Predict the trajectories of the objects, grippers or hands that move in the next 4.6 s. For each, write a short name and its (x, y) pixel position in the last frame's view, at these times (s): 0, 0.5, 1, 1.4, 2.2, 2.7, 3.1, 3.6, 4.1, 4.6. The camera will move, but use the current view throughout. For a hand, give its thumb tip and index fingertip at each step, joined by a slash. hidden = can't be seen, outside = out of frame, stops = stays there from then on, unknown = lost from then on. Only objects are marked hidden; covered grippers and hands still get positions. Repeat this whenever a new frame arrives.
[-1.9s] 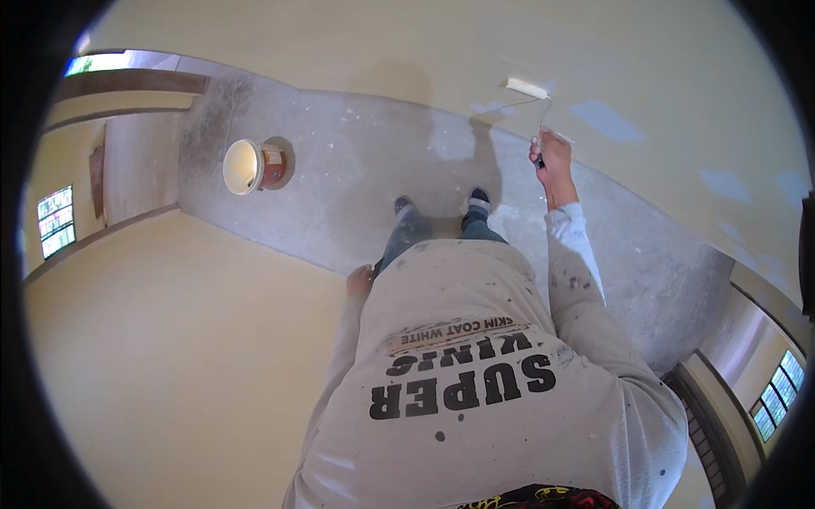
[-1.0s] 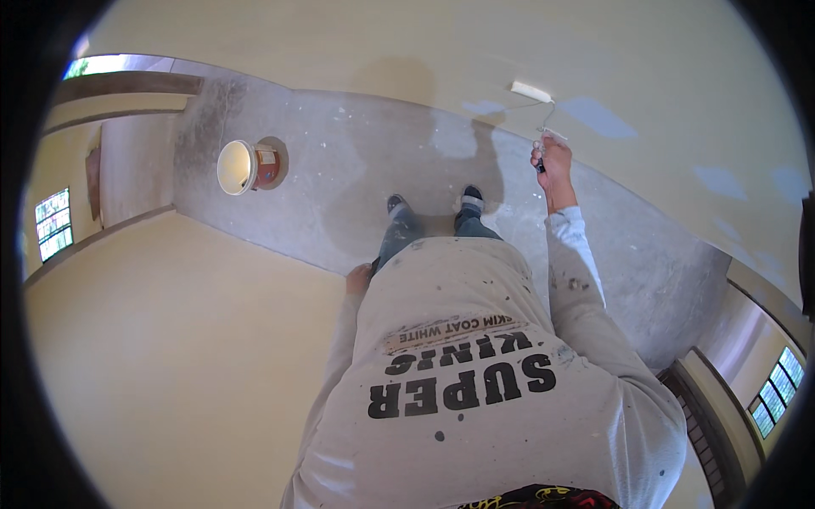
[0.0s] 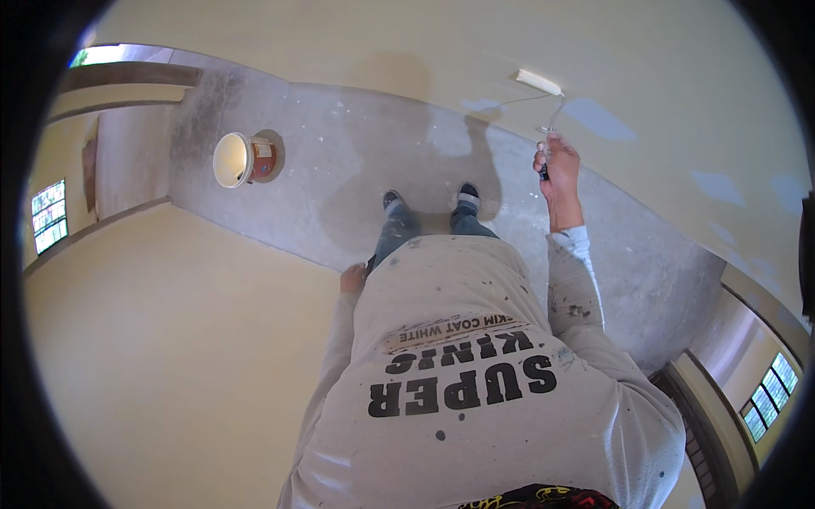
small white paint roller: (540, 83) (537, 79) (534, 94) (537, 92) (543, 76) (552, 66) (555, 67) (554, 79) (561, 69) (550, 86)
left hand: (365, 271)/(365, 266) (366, 269)/(364, 269) (373, 282)/(371, 279) (374, 286)/(375, 283) (378, 283)/(377, 281) (380, 293)/(379, 288) (379, 280)/(380, 276) (376, 297)/(378, 292) (373, 276)/(373, 271) (370, 286)/(373, 285)
right hand: (551, 135)/(547, 134) (546, 133)/(541, 132) (541, 129)/(538, 128) (544, 125)/(541, 125) (553, 124)/(549, 123) (563, 121)/(558, 120) (565, 120)/(559, 122) (562, 122)/(558, 121) (567, 122)/(562, 120) (553, 120)/(550, 120)

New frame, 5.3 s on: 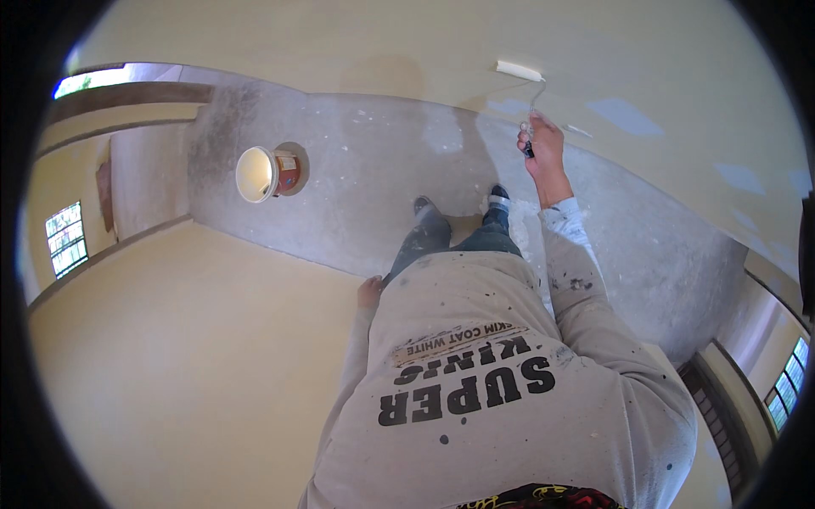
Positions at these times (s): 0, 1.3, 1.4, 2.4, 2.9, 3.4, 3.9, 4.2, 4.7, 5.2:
small white paint roller: (520, 71) (513, 94) (513, 95) (526, 84) (522, 98) (524, 102) (527, 101) (528, 86) (531, 102) (528, 103)
right hand: (533, 115)/(526, 112) (525, 125)/(520, 124) (524, 125)/(520, 124) (543, 133)/(538, 132) (536, 133)/(532, 132) (539, 135)/(535, 134) (541, 135)/(537, 134) (550, 133)/(545, 133) (548, 138)/(545, 137) (542, 135)/(539, 134)

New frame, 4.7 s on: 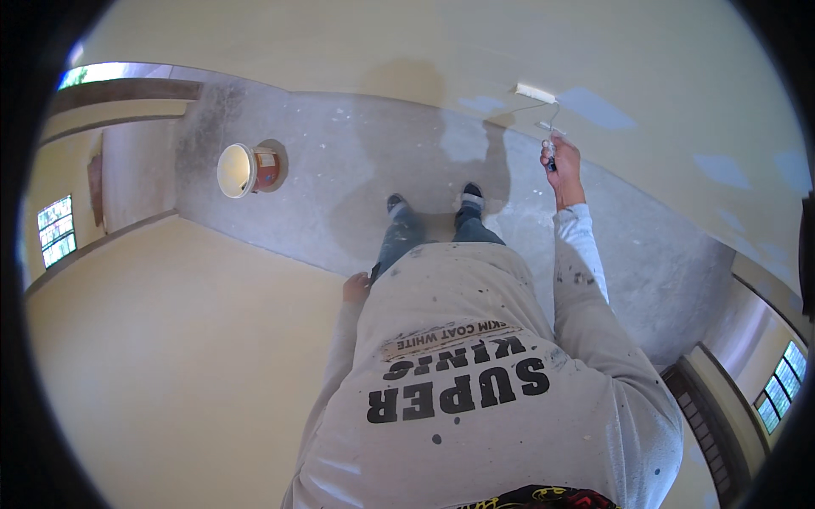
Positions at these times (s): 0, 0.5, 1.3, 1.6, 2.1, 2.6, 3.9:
small white paint roller: (536, 94) (533, 95) (540, 70) (539, 74) (475, 108) (338, 106) (197, 163)
left hand: (368, 281)/(368, 276) (373, 277)/(374, 273) (377, 280)/(378, 278) (381, 286)/(381, 281) (385, 302)/(383, 299) (360, 276)/(362, 273) (274, 225)/(272, 240)
right hand: (554, 136)/(550, 134) (547, 132)/(544, 131) (561, 127)/(555, 124) (558, 123)/(553, 122) (516, 161)/(511, 159) (387, 149)/(396, 138) (208, 161)/(214, 160)

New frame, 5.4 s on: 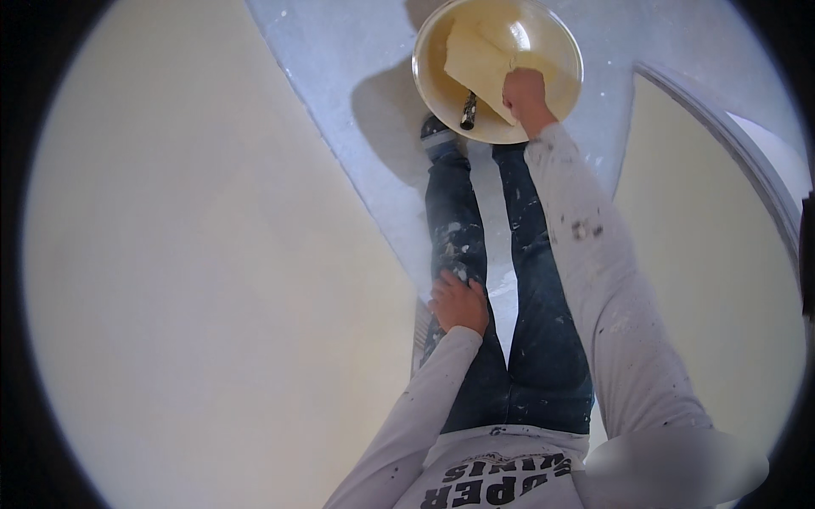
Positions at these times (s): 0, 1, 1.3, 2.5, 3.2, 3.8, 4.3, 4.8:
small white paint roller: (513, 62) (516, 81) (505, 70) (661, 352) (610, 413) (568, 407) (579, 396) (595, 395)
left hand: (470, 282)/(445, 276) (464, 277)/(441, 273) (464, 273)/(439, 267) (332, 210)/(330, 197) (487, 302)/(490, 285) (559, 282)/(553, 268) (482, 335)/(484, 326) (498, 363)/(498, 350)
right hand: (507, 96)/(511, 101) (517, 105)/(511, 111) (517, 113)/(508, 120) (589, 398)/(588, 382) (552, 432)/(557, 421) (532, 413)/(536, 406) (553, 403)/(555, 397) (571, 398)/(573, 394)

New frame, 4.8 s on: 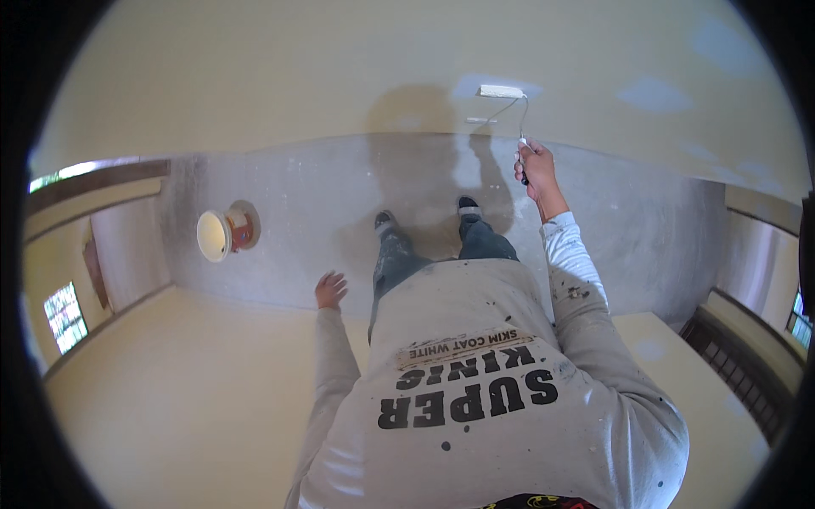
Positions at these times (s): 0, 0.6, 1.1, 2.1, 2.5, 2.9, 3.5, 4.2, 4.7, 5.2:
small white paint roller: (502, 92) (508, 76) (505, 78) (501, 75) (488, 99) (493, 87) (495, 79) (496, 74) (494, 89) (499, 70)
left hand: (334, 275)/(334, 269) (385, 320)/(380, 315) (378, 304)/(379, 297) (382, 311)/(382, 303) (397, 325)/(395, 320) (400, 317)/(401, 314) (396, 323)/(396, 320) (395, 321)/(395, 320) (397, 319)/(396, 313) (392, 323)/(392, 319)
right hand: (520, 144)/(517, 141) (532, 136)/(526, 135) (529, 133)/(525, 134) (529, 133)/(523, 132) (508, 130)/(506, 133) (515, 130)/(511, 131) (520, 130)/(516, 130) (522, 129)/(517, 128) (509, 127)/(508, 131) (525, 134)/(521, 133)

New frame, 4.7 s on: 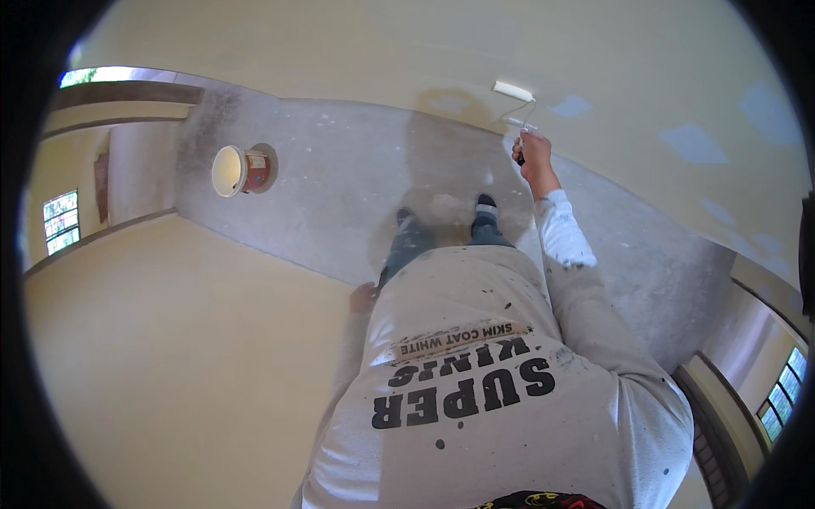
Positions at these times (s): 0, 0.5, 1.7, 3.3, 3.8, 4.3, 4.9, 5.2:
small white paint roller: (514, 92) (520, 73) (520, 82) (519, 99) (520, 105) (530, 99) (529, 112) (534, 89)
left hand: (374, 291)/(375, 286) (368, 295)/(369, 291) (363, 276)/(365, 271) (370, 266)/(368, 259) (370, 278)/(372, 271) (368, 262)/(370, 258) (365, 285)/(368, 280) (365, 272)/(366, 265)
right hand: (521, 130)/(519, 133) (532, 136)/(528, 135) (534, 140)/(528, 134) (537, 142)/(536, 136) (528, 140)/(526, 137) (543, 144)/(541, 138) (542, 150)/(539, 146) (550, 144)/(546, 139)

